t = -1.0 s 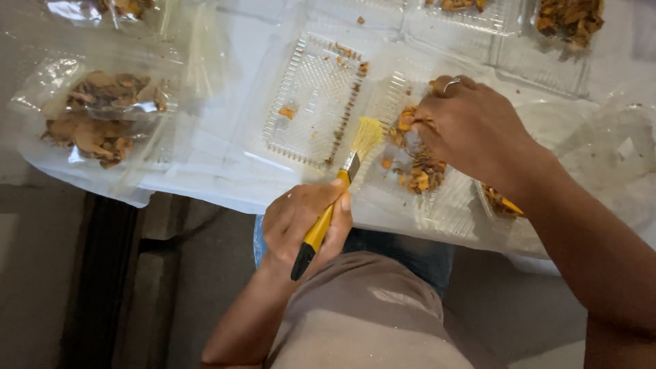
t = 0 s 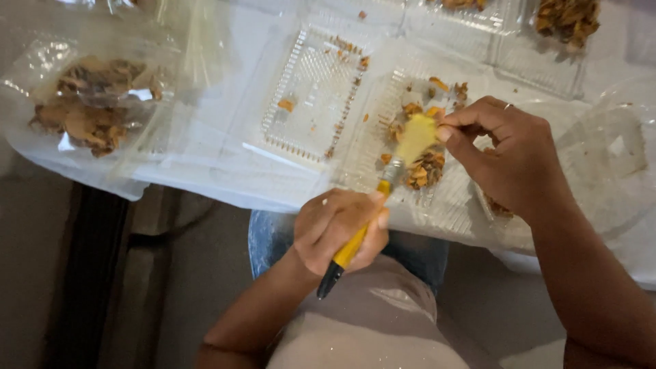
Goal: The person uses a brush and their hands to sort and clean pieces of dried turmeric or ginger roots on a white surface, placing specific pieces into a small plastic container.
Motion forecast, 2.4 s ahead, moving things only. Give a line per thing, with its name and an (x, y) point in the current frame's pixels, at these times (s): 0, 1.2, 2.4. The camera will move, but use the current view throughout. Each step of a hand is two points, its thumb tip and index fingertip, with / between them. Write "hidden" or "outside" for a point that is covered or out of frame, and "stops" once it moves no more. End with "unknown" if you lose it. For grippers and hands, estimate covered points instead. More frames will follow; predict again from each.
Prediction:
yellow-handled paintbrush: (375, 205) (334, 194) (347, 190)
left hand: (381, 210)/(378, 200) (343, 196)/(335, 185) (357, 197)/(353, 186)
right hand: (444, 136)/(446, 131) (429, 144)/(429, 147) (507, 174)/(506, 171)

